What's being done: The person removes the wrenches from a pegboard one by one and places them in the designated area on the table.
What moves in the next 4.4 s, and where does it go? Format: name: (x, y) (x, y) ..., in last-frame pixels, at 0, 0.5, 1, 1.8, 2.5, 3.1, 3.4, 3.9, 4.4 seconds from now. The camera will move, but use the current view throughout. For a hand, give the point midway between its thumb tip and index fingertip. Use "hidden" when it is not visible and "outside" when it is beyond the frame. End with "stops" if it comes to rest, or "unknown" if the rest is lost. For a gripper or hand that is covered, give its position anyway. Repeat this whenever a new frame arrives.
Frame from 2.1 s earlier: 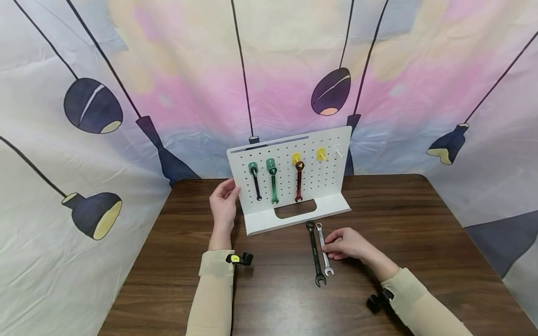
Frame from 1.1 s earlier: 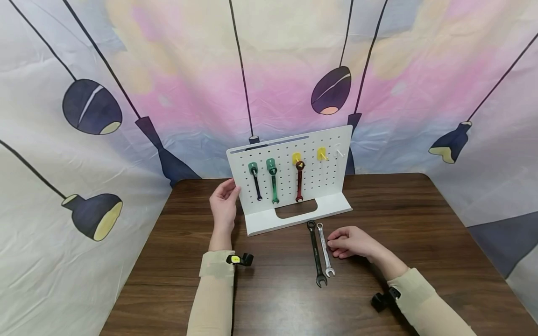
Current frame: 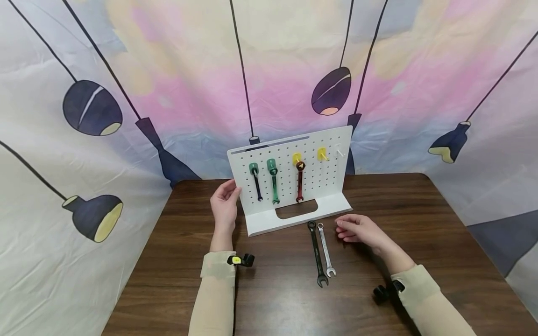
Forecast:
right hand: (331, 223) (328, 211) (324, 200) (317, 199) (303, 192) (296, 187) (294, 186) stops

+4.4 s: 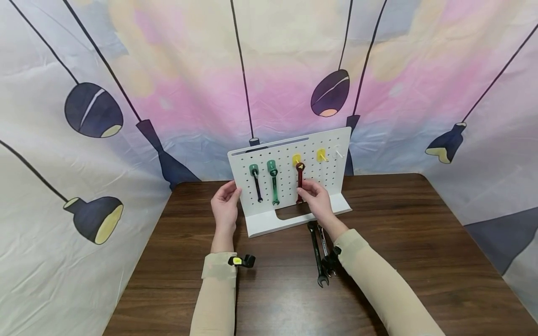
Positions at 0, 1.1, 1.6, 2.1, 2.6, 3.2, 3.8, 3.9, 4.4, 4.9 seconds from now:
red wrench: (300, 184) (304, 189) (306, 191) stops
right hand: (292, 186) (297, 193) (300, 195) stops

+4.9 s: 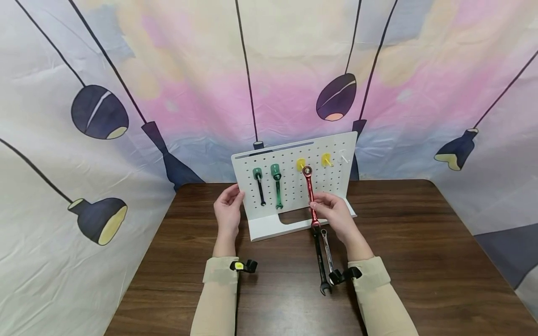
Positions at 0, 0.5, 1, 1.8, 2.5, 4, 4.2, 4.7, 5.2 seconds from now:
red wrench: (311, 198) (311, 197) (310, 204) (326, 227) (336, 242) (339, 253) stops
right hand: (304, 202) (303, 202) (303, 208) (318, 230) (329, 243) (331, 254) stops

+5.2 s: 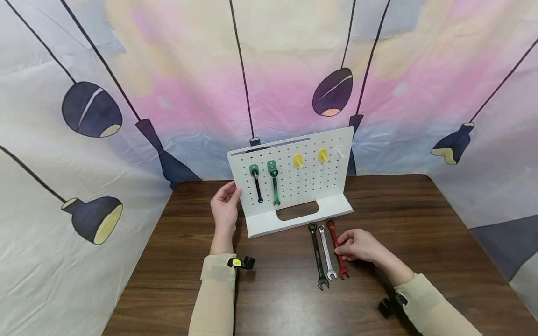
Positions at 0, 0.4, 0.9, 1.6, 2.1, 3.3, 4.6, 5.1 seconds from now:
right hand: (330, 250) (331, 251) (332, 249) (330, 235) (321, 224) (293, 202) (275, 193) (272, 190)

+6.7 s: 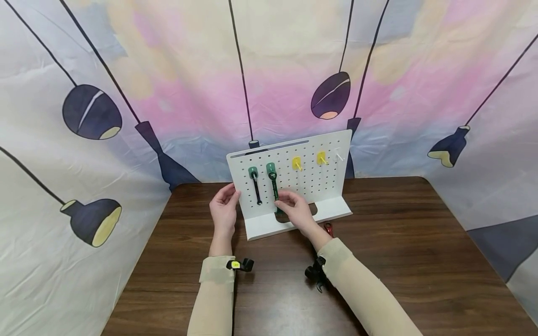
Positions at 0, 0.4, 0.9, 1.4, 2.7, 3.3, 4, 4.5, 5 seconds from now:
green wrench: (276, 194) (277, 198) (277, 202) stops
right hand: (269, 199) (270, 203) (270, 207) stops

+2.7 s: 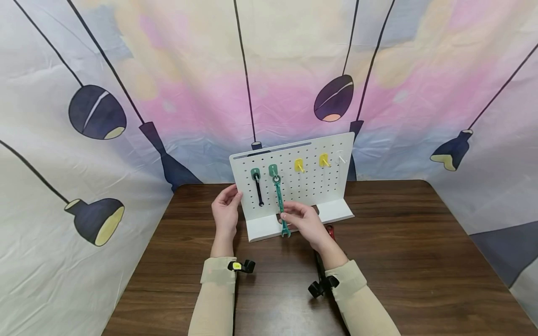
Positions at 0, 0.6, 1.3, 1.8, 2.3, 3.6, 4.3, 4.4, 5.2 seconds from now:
green wrench: (281, 206) (282, 206) (280, 206) (280, 206) (280, 205) (294, 213) (310, 224) (313, 226) (340, 239)
right hand: (275, 211) (274, 211) (274, 211) (273, 211) (274, 211) (287, 216) (302, 226) (305, 227) (332, 239)

